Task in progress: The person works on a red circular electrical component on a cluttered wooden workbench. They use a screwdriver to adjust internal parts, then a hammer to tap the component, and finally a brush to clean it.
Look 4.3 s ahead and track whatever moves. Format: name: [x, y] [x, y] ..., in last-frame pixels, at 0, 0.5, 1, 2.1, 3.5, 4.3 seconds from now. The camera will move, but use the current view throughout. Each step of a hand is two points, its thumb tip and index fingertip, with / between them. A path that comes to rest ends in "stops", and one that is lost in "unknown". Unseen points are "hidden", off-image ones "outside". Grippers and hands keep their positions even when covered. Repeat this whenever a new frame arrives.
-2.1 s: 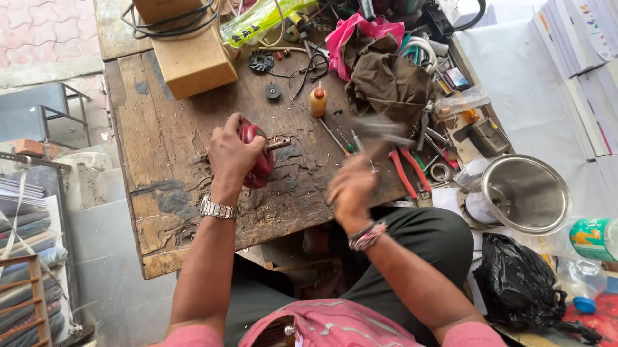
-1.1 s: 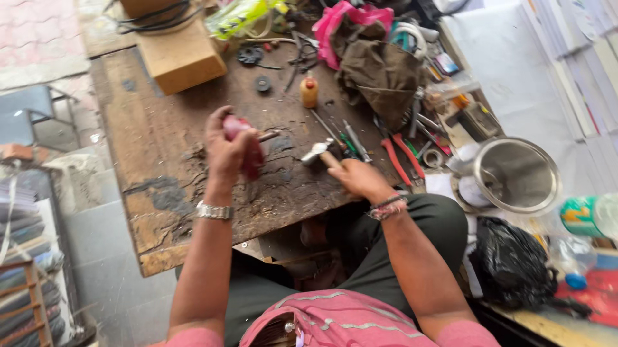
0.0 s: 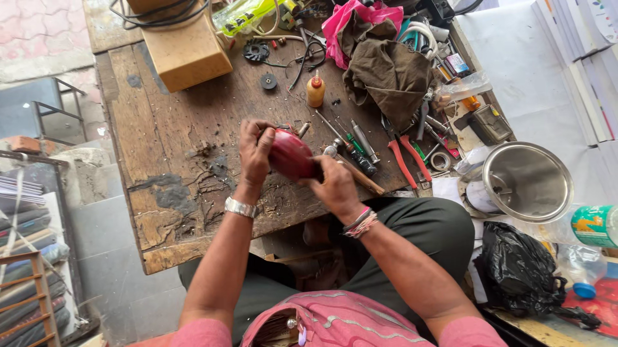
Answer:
red round motor housing: [291, 156] [285, 153] [275, 148] [273, 130] [273, 136] [255, 144]
wooden-handled hammer: [351, 168] [351, 168] [341, 163] [344, 152] [353, 142] [318, 153]
left hand: [274, 124]/[274, 122] [298, 171]/[273, 118] [279, 152]/[272, 118] [283, 117]/[262, 89] [282, 137]/[255, 98] [261, 136]/[239, 110]
right hand: [301, 180]/[313, 159] [291, 191]/[301, 173] [334, 173]/[343, 156] [333, 161]/[339, 149] [341, 154]/[339, 157] [313, 162]/[311, 168]

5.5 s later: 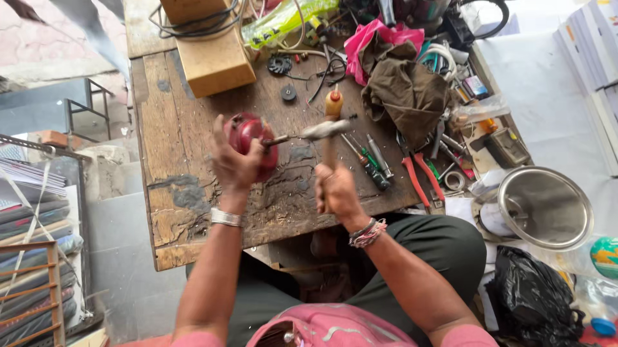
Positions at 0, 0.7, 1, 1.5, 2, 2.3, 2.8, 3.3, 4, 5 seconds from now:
red round motor housing: [253, 147] [291, 161] [287, 159] [281, 159] [279, 159] [277, 160] [280, 158] [312, 167] [289, 149] [287, 162]
wooden-handled hammer: [328, 152] [403, 163] [393, 155] [340, 165] [395, 147] [348, 152] [350, 163] [354, 175] [357, 179] [357, 179]
left hand: [256, 138]/[216, 111] [289, 151]/[259, 126] [285, 146]/[255, 126] [279, 145]/[246, 123] [273, 142]/[238, 119] [273, 143]/[235, 122] [280, 142]/[243, 113] [333, 165]/[312, 128] [280, 112]/[271, 116] [302, 144]/[302, 123]
right hand: [318, 166]/[319, 178] [395, 172]/[378, 177] [379, 170]/[373, 169] [335, 178]/[334, 191] [373, 170]/[367, 162] [343, 174]/[335, 174] [344, 178]/[356, 171] [359, 189]/[367, 171] [302, 187]/[305, 166] [320, 166]/[321, 151]

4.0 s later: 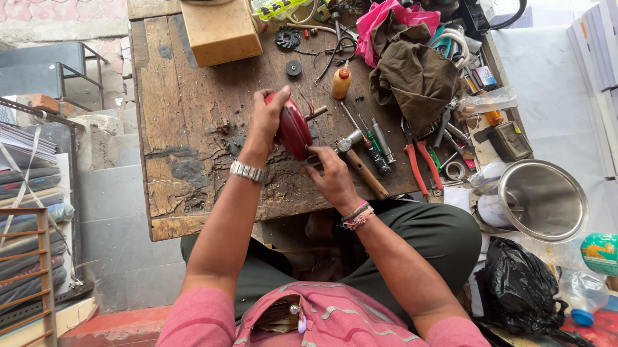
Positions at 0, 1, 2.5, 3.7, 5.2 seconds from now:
red round motor housing: [293, 128] [290, 142] [296, 135] [302, 131] [305, 136]
wooden-handled hammer: [362, 168] [362, 168] [358, 161] [367, 172] [351, 157]
left hand: [286, 89]/[276, 93] [308, 123]/[308, 102] [300, 100]/[296, 101] [292, 103]/[296, 95] [301, 173]/[295, 95]
right hand: [303, 168]/[308, 147] [323, 147]/[325, 132] [357, 162]/[366, 156] [307, 162]/[322, 140] [354, 174]/[359, 160]

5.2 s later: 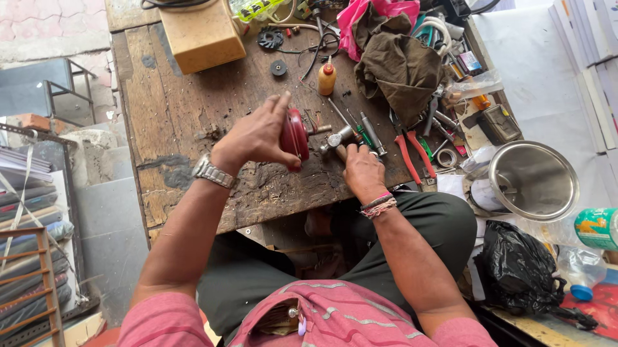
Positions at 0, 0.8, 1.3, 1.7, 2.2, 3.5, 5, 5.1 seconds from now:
red round motor housing: [295, 135] [292, 142] [284, 145] [279, 148] [275, 148] [275, 153] [287, 145] [288, 144]
wooden-handled hammer: [343, 152] [461, 129] [460, 138] [438, 125] [440, 124] [436, 144] [496, 134] [450, 139]
left hand: [294, 172]/[281, 94] [292, 183]/[287, 101] [284, 183]/[275, 108] [279, 185]/[269, 113] [276, 184]/[265, 115] [271, 188]/[259, 122] [283, 180]/[274, 110] [286, 181]/[274, 108]
right hand: [348, 168]/[352, 155] [439, 138]/[434, 133] [448, 134]/[427, 147] [426, 131]/[411, 131] [431, 135]/[413, 133] [406, 145]/[390, 149] [480, 141]/[454, 134] [401, 136]/[390, 140]

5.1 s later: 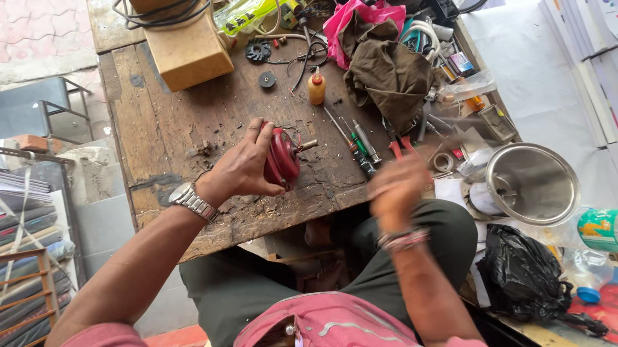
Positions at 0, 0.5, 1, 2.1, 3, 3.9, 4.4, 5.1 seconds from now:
red round motor housing: [281, 157] [270, 160] [257, 165] [268, 163] [264, 162] [274, 151] [279, 147] [280, 151]
wooden-handled hammer: [444, 147] [358, 148] [324, 161] [430, 126] [432, 126] [343, 161] [347, 170] [347, 170]
left hand: [281, 195]/[265, 121] [270, 194]/[254, 124] [264, 196]/[247, 123] [267, 198]/[252, 128] [262, 198]/[245, 132] [277, 128]/[256, 113] [278, 120]/[258, 112] [276, 120]/[263, 109]
right hand: [395, 143]/[384, 147] [359, 155]/[353, 165] [326, 174]/[324, 182] [418, 145]/[395, 144] [390, 144]/[374, 152] [344, 179]/[358, 168] [497, 179]/[514, 127] [550, 229]/[571, 174]

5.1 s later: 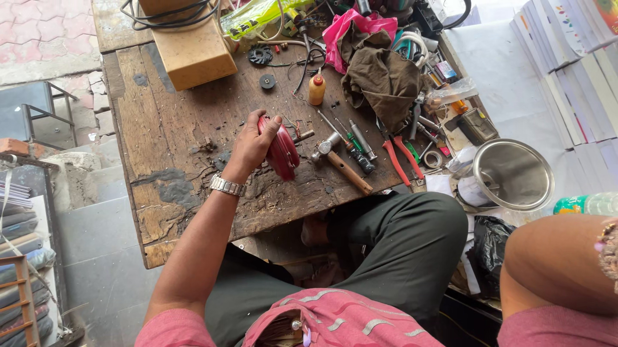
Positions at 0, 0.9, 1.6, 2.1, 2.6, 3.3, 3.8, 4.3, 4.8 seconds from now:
red round motor housing: [280, 149] [281, 154] [285, 157] [282, 157] [281, 157] [276, 155] [276, 153] [282, 157] [296, 149]
olive-brown cloth: [381, 78] [381, 78] [370, 77] [489, 60] [440, 67] [446, 71] stops
red-handled screwdriver with green cap: hidden hidden hidden hidden hidden hidden [400, 113] [413, 110] [412, 106]
left hand: [278, 120]/[264, 110] [272, 126]/[268, 117] [283, 130]/[277, 125] [278, 130]/[273, 125] [276, 127]/[271, 124] [267, 126]/[264, 124] [265, 125]/[264, 121] [291, 160]/[276, 125] [309, 167]/[292, 118]
right hand: [532, 194]/[547, 147] outside [390, 98]/[383, 89] [509, 99]/[525, 90] [430, 108]/[434, 103] [403, 103]/[403, 104] [397, 113]/[409, 105] [430, 124]/[437, 115] [430, 109]/[462, 95]

